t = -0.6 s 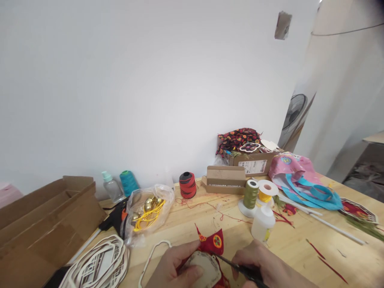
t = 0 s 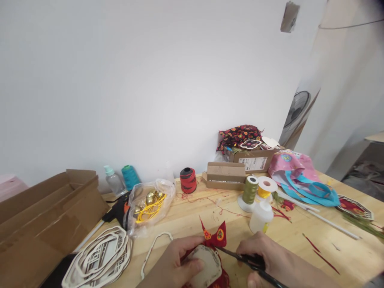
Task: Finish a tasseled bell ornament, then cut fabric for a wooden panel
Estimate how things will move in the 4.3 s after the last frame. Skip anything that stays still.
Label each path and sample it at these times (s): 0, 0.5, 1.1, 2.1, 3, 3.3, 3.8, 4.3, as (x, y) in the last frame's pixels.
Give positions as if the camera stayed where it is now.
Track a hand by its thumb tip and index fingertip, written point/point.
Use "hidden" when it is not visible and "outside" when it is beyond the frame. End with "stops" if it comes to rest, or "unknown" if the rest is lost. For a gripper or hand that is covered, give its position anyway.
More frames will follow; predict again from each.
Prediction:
black scissors: (249, 262) (249, 264) (245, 262) (259, 248) (223, 253) (209, 243) (267, 243) (251, 284)
pale wooden panel with patterned border: (203, 266) (202, 266) (203, 267) (195, 255) (208, 271) (212, 278) (173, 253) (182, 255)
red patterned fabric: (216, 258) (215, 258) (216, 258) (214, 259) outside outside (200, 273) (208, 279)
left hand: (207, 262)/(206, 241) (205, 263)/(209, 240) (206, 267)/(213, 239) (196, 248)/(195, 215) unknown
right hand: outside/(243, 269) outside/(238, 264) outside/(237, 267) (253, 267)/(237, 252) (230, 254)/(205, 243) (221, 241)/(195, 232) (252, 227)/(242, 205) (218, 276)/(223, 243)

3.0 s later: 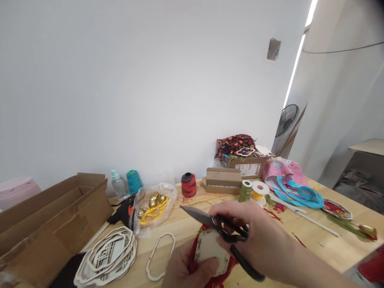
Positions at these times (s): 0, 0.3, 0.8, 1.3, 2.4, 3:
black scissors: (222, 228) (213, 221) (251, 218) (240, 252) (256, 247) (259, 237)
pale wooden panel with patterned border: (210, 254) (214, 256) (180, 242) (187, 247) (190, 233) (192, 226)
red patterned fabric: (230, 265) (236, 272) (203, 257) (209, 264) (207, 244) (188, 237)
right hand: (228, 238)/(208, 228) (220, 228)/(200, 222) (243, 214)/(237, 200) (218, 257)/(222, 234) (256, 244)/(246, 243) (197, 245)/(188, 222)

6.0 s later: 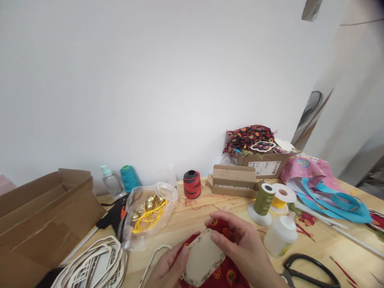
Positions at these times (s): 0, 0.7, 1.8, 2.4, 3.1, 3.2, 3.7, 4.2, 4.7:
pale wooden panel with patterned border: (203, 257) (198, 252) (195, 257) (195, 259) (199, 250) (200, 249) (193, 249) (194, 250) (193, 252)
red patterned fabric: (217, 270) (212, 268) (214, 270) (213, 270) (209, 273) (209, 274) (209, 272) (197, 276) (196, 277)
left hand: (190, 245)/(194, 230) (186, 241)/(192, 225) (179, 238)/(187, 236) (179, 238)/(187, 230) (175, 233)/(195, 231) (185, 242)/(197, 229) (192, 245)/(191, 226) (182, 234)/(195, 227) (180, 233)/(192, 226)
right hand: (211, 233)/(208, 217) (208, 231)/(213, 238) (206, 240)/(207, 234) (206, 241)/(210, 237) (210, 231)/(215, 219) (210, 230)/(215, 219) (211, 225)/(208, 216) (203, 269)/(196, 224) (197, 277)/(195, 233)

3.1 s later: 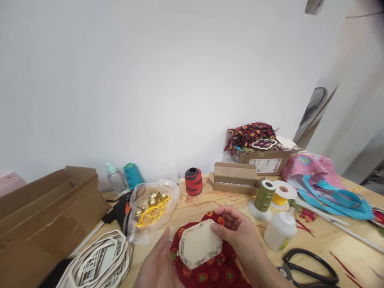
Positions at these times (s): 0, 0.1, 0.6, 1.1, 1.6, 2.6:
pale wooden panel with patterned border: (200, 243) (201, 242) (195, 242) (195, 243) (194, 245) (194, 248)
red patterned fabric: (210, 264) (210, 265) (209, 263) (198, 267) (197, 268) (196, 271)
left hand: (177, 227)/(197, 225) (186, 235)/(198, 223) (194, 238)/(192, 221) (184, 228)/(196, 222) (182, 227)/(194, 220) (177, 223)/(200, 221)
right hand: (210, 225)/(216, 214) (211, 224)/(216, 214) (211, 219)/(209, 211) (204, 261)/(197, 219) (198, 268)/(197, 227) (204, 269)/(196, 228)

